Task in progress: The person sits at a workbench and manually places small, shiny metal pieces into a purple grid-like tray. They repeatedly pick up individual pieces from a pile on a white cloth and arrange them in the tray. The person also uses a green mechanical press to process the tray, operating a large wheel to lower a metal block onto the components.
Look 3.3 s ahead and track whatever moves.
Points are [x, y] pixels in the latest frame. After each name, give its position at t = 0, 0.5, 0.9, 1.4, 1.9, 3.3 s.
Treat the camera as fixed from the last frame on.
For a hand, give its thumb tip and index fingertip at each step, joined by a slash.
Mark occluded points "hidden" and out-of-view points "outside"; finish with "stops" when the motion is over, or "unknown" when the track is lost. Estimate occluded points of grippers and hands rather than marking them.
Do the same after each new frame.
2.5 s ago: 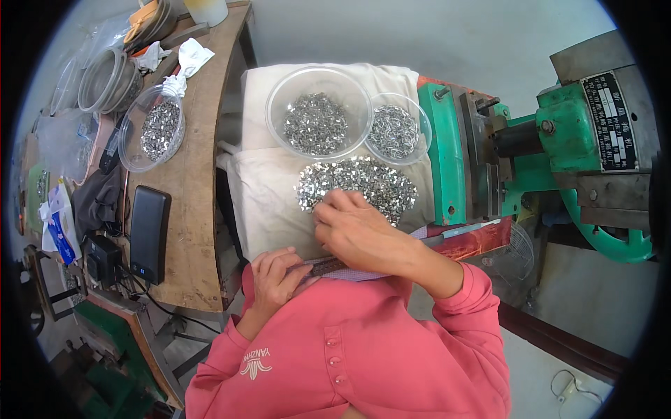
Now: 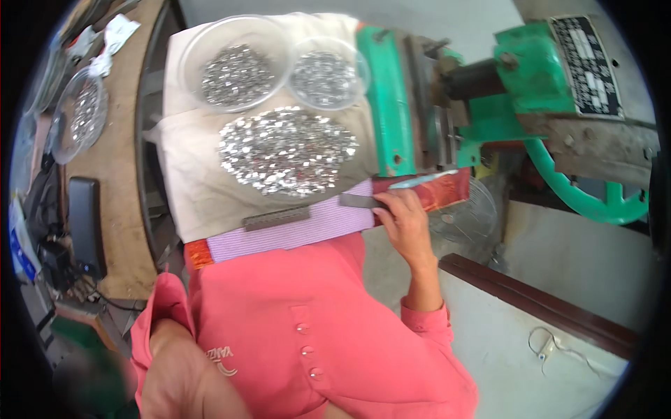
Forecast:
flat grey metal plate: [363, 201] [323, 211] [287, 216] [273, 222] [282, 224] [285, 222]
right hand: [377, 210]/[380, 195] [336, 218]/[338, 202] [310, 221]/[305, 204] [298, 227]/[290, 209] [309, 224]/[309, 202] [319, 224]/[323, 211]

